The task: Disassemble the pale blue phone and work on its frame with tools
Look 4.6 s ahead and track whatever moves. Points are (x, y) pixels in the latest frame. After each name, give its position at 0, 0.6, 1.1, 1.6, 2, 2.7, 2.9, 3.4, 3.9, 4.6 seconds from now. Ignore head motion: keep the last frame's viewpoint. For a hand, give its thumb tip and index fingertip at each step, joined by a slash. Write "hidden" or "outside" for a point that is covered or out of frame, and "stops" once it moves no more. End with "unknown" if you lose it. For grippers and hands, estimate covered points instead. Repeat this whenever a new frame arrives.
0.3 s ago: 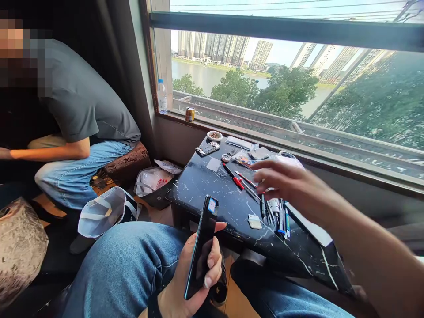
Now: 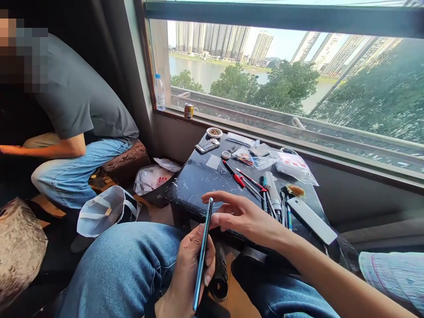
pale blue phone: (203, 253) (210, 253) (211, 251) (213, 253) (213, 255) (213, 254) (214, 254) (216, 252) (215, 250) (212, 245)
left hand: (204, 224)/(213, 244) (210, 224)/(214, 240) (210, 224)/(215, 235) (212, 226)/(214, 225) (210, 228)/(215, 225) (213, 227)/(216, 226) (215, 227)/(217, 228) (217, 228)/(217, 222) (216, 228)/(215, 224) (212, 225)/(211, 220)
right hand: (211, 217)/(201, 198) (220, 224)/(205, 206) (221, 224)/(203, 202) (224, 227)/(206, 198) (227, 232)/(206, 200) (231, 237)/(207, 202) (230, 235)/(208, 203) (232, 232)/(209, 200) (231, 232)/(209, 201) (225, 232)/(207, 198)

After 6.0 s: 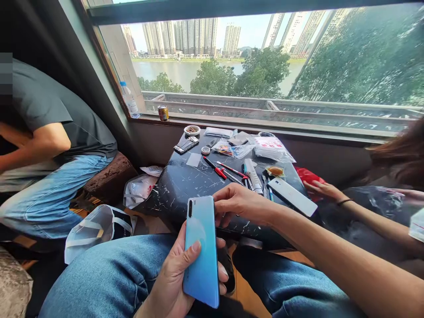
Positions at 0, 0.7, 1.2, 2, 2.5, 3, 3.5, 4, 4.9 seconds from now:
pale blue phone: (201, 250) (198, 245) (199, 245) (195, 241) (189, 236) (195, 219) (204, 230) stops
small flat metal pry card: hidden hidden hidden hidden (241, 210) (239, 208) (229, 196) (230, 197) (226, 197)
left hand: (201, 236)/(203, 221) (199, 234)/(197, 218) (201, 234)/(199, 219) (197, 233)/(194, 219) (197, 227)/(194, 218) (200, 211)/(196, 205) (209, 220)/(204, 216) (213, 222)/(207, 217) (211, 223)/(207, 213)
right hand: (207, 211)/(203, 217) (206, 206)/(206, 216) (206, 206)/(207, 216) (203, 229)/(204, 235) (198, 252)/(197, 256) (245, 211)/(237, 211) (227, 190)/(223, 202) (221, 196)/(221, 207) (218, 197)/(220, 208)

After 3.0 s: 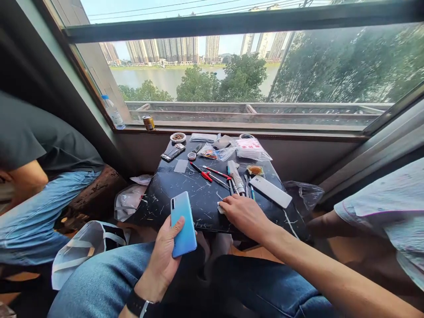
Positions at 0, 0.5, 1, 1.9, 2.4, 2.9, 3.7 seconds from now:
pale blue phone: (183, 223) (191, 233) (194, 235) (193, 234) (178, 220) (83, 205) (69, 207)
small flat metal pry card: (221, 208) (209, 198) (209, 199) (206, 200) (198, 199) (184, 197) hidden
left hand: (186, 215)/(184, 211) (195, 223)/(192, 219) (198, 224)/(195, 220) (197, 225)/(194, 217) (172, 214)/(171, 203) (73, 196)/(92, 188) (82, 197)/(95, 194)
right hand: (229, 210)/(222, 211) (209, 193)/(208, 204) (205, 199)/(206, 209) (202, 200)/(205, 211) (195, 197)/(198, 204) (186, 193)/(193, 202) unknown

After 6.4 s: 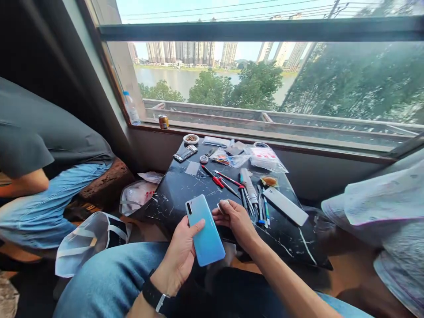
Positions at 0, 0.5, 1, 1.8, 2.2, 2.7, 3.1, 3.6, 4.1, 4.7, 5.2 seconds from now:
pale blue phone: (205, 231) (211, 235) (212, 235) (212, 236) (210, 236) (210, 234) (211, 236) stops
left hand: (207, 218)/(203, 213) (216, 221)/(212, 213) (217, 221)/(213, 213) (216, 220)/(212, 213) (215, 220)/(212, 213) (215, 219)/(211, 213) (220, 220)/(212, 213) (218, 221)/(210, 215) (216, 222)/(209, 213) (216, 222)/(209, 215) (215, 222)/(210, 217)
right hand: (219, 199)/(219, 209) (222, 205)/(224, 216) (223, 205)/(226, 216) (223, 204)/(226, 213) (220, 206)/(225, 214) (221, 207)/(225, 214) (221, 208)/(227, 215) (222, 210)/(226, 217) (220, 212)/(224, 218) stops

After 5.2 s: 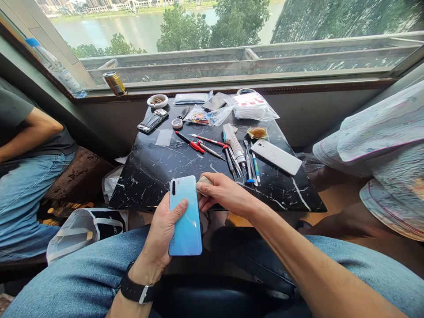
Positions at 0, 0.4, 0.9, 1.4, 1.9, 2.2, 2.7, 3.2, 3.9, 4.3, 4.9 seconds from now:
pale blue phone: (185, 216) (185, 209) (175, 204) stops
small flat metal pry card: (204, 181) (206, 178) (208, 209) (208, 211) (205, 210) (204, 208) (204, 208) (203, 213) (204, 208) stops
left hand: (190, 196)/(187, 191) (188, 190)/(185, 185) (174, 186)/(174, 186) (175, 186)/(175, 186) (178, 187)/(175, 185) stops
right hand: (197, 185)/(203, 192) (199, 176)/(202, 185) (194, 211)/(196, 227) (195, 213)/(200, 230) (197, 210)/(205, 227) (195, 206)/(205, 222) (195, 211)/(203, 225) (194, 218)/(200, 230) (195, 206)/(203, 222) (195, 204)/(203, 220) (193, 205)/(201, 219)

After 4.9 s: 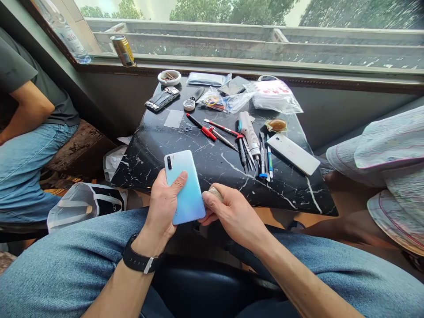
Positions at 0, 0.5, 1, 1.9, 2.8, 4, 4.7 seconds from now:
small flat metal pry card: (214, 193) (213, 198) (211, 200) (214, 202) (215, 201) (212, 200) (212, 203)
right hand: (202, 191)/(209, 207) (196, 196)/(211, 210) (197, 200)/(207, 213) (203, 207)/(202, 216) (210, 207)/(209, 217) (199, 204)/(206, 215) (198, 208)/(207, 218)

